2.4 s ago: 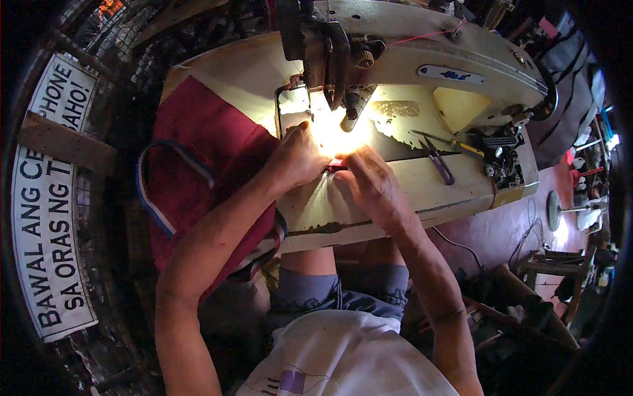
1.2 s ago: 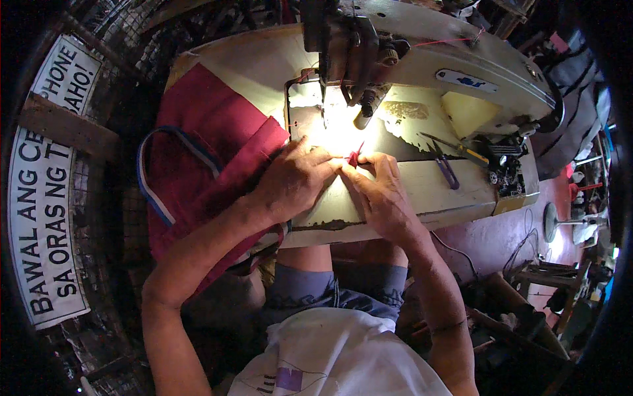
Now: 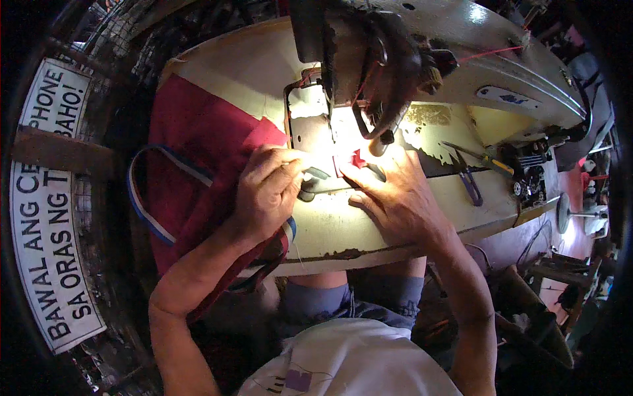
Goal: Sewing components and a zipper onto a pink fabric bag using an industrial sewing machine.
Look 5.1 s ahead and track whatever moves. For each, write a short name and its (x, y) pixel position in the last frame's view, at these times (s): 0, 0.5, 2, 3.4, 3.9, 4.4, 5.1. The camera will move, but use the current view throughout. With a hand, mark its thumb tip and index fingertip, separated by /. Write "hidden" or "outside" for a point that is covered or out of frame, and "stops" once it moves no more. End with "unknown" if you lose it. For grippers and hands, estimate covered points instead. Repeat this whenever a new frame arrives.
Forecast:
dark pink fabric bag with zipper and striped handles: (208, 178) (220, 165) stops
left hand: (298, 170)/(306, 160) (325, 182)/(330, 171) (330, 168)/(334, 154) (328, 185)/(338, 168) (331, 188)/(344, 170) (330, 187)/(342, 167) (331, 190)/(339, 173)
right hand: (355, 201)/(345, 169) (357, 202)/(350, 173) (356, 204)/(347, 171) (356, 201)/(351, 174) (368, 197)/(362, 174) (362, 198)/(350, 177) (361, 195)/(352, 179)

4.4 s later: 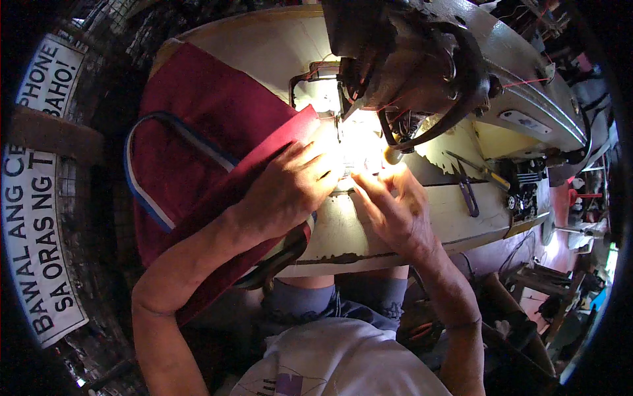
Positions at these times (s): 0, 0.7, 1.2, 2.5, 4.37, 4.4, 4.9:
dark pink fabric bag with zipper and striped handles: (210, 163) (212, 159) (212, 153) (209, 162) (212, 175) stops
small red fabric tab: (370, 166) (372, 158) (373, 161) (370, 164) (358, 167) (358, 167) (350, 171)
left hand: (331, 188)/(345, 168) (331, 192)/(341, 174) (330, 195)/(341, 177) (334, 209)/(339, 185) (323, 185)/(345, 166) stops
right hand: (362, 201)/(354, 179) (361, 199)/(354, 181) (363, 214)/(351, 184) (380, 167)/(385, 161) (357, 184)/(355, 163) stops

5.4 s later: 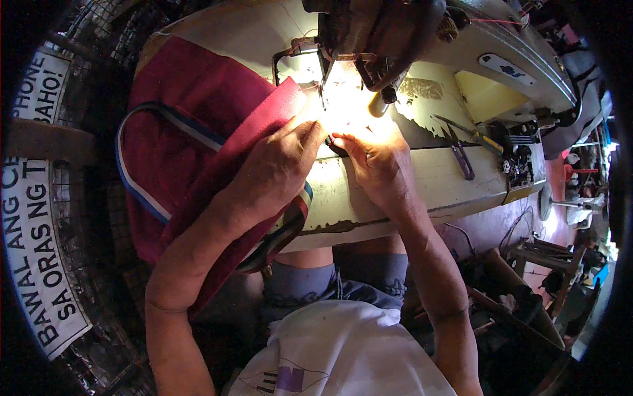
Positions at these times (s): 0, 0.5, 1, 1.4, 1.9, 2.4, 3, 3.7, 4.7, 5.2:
dark pink fabric bag with zipper and striped handles: (203, 151) (202, 150) (203, 154) (205, 153) (202, 148) (202, 149) (202, 143) (195, 133) stops
small red fabric tab: (333, 136) (332, 135) (329, 130) (339, 128) (340, 127) (339, 127) (331, 125) (325, 112) (323, 105) (321, 109)
left hand: (305, 153)/(324, 133) (305, 154)/(325, 129) (313, 161)/(338, 139) (331, 150)/(343, 134) (332, 149)/(344, 137) (329, 152)/(337, 138) (322, 151)/(332, 135) (311, 131)/(319, 122) (316, 136)/(328, 119) (316, 133)/(329, 118)
right hand: (341, 143)/(337, 136) (344, 141)/(340, 134) (377, 137)/(368, 121) (360, 152)/(347, 129) (358, 150)/(351, 135) (360, 161)/(350, 139) (351, 147)/(343, 131) (342, 134)/(338, 121) (370, 138)/(368, 121) (361, 121)/(366, 114)

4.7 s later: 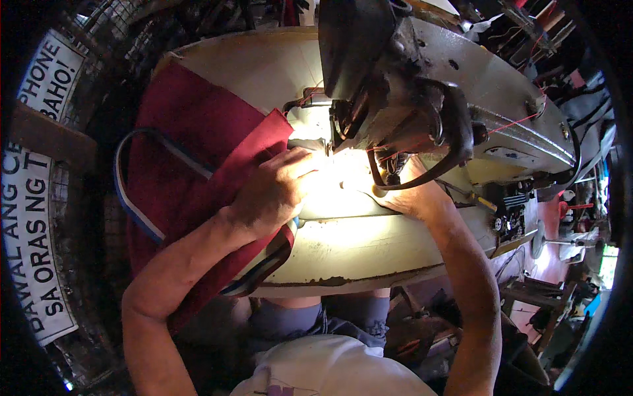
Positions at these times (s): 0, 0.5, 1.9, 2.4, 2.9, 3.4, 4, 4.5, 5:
dark pink fabric bag with zipper and striped handles: (201, 178) (202, 182) (204, 175) (205, 175) (201, 177) (204, 179) (204, 192) (210, 217) (220, 222)
small red fabric tab: (328, 163) (326, 168) (328, 152) (327, 150) (325, 145) (327, 148) (324, 148) (323, 164) (320, 169)
sewing machine handwheel: (577, 158) (577, 158) (578, 145) (578, 150) (575, 142) (576, 156) stops
left hand: (319, 194)/(332, 178) (319, 191)/(333, 178) (323, 173)/(329, 164) (325, 172)/(328, 164) (322, 169)/(325, 162) (325, 168)/(325, 163) (321, 177)/(325, 172) (315, 191)/(320, 177) (316, 168)/(323, 163)
right hand: (370, 192)/(369, 174) (363, 179)/(369, 173) (574, 110)/(578, 96) (577, 146)/(582, 132) (583, 152)/(587, 137) (573, 166)/(577, 156) (545, 177)/(550, 171) (364, 202)/(362, 192) (343, 184)/(342, 175)

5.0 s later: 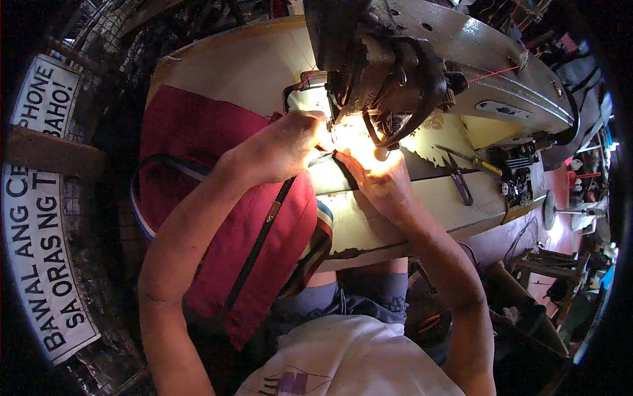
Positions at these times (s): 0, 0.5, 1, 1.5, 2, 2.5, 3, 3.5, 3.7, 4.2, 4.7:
dark pink fabric bag with zipper and striped handles: (232, 208) (233, 208) (268, 247) (272, 235) (273, 231) (272, 230) (274, 232) (272, 236) (273, 237) (273, 239) (277, 234)
small red fabric tab: (324, 147) (322, 143) (326, 146) (329, 146) (332, 145) (331, 144) (331, 141) (332, 143) (334, 142) (334, 141) (332, 135)
left hand: (320, 147)/(326, 141) (324, 153)/(322, 142) (322, 151)/(325, 146) (307, 156)/(314, 141) (316, 150)/(327, 140) (319, 159)/(330, 150) (318, 159)/(330, 149) (318, 162)/(328, 153) (317, 165)/(331, 155) (319, 163)/(332, 152) (315, 156)/(332, 142)
right hand: (348, 159)/(346, 150) (283, 252)/(275, 222) (343, 225)/(341, 210) (352, 184)/(336, 165) (347, 180)/(338, 160) (355, 183)/(343, 161) (349, 178)/(338, 157) (346, 171)/(340, 157) (351, 175)/(341, 157) (353, 184)/(340, 162) (346, 174)/(341, 160)

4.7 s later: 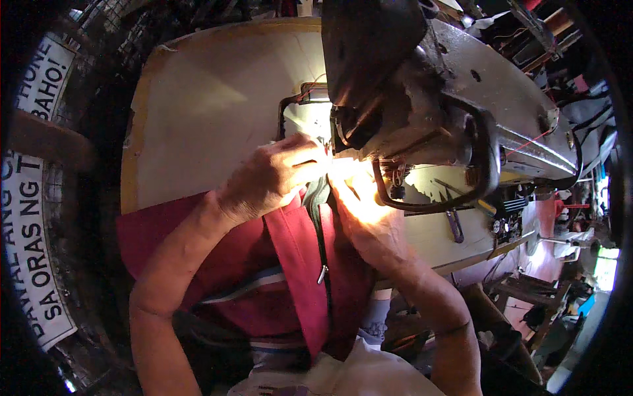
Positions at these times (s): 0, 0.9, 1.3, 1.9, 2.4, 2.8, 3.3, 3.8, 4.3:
dark pink fabric bag with zipper and striped handles: (259, 259) (257, 258) (258, 259) (256, 258) (255, 260) (255, 263) (255, 264) (217, 225) (210, 224)
small red fabric tab: (328, 158) (327, 149) (327, 148) (329, 148) (327, 148) (322, 145) (316, 147) (318, 149) hidden
sewing machine handwheel: (576, 163) (573, 142) (577, 148) (575, 162) stops
left hand: (307, 179)/(327, 167) (306, 173)/(327, 161) (311, 168)/(329, 158) (308, 172)/(326, 160) (309, 169)/(323, 158) (315, 167)/(324, 156) (313, 182)/(321, 152) (301, 168)/(319, 153) (341, 200)/(338, 167)
right hand: (338, 202)/(334, 187) (567, 117)/(564, 103) (567, 139)/(568, 118) (567, 184)/(572, 173) (569, 170)/(578, 163) (429, 186)/(431, 173) (363, 172)/(359, 155) (341, 102)/(337, 87) (352, 144)/(349, 126)

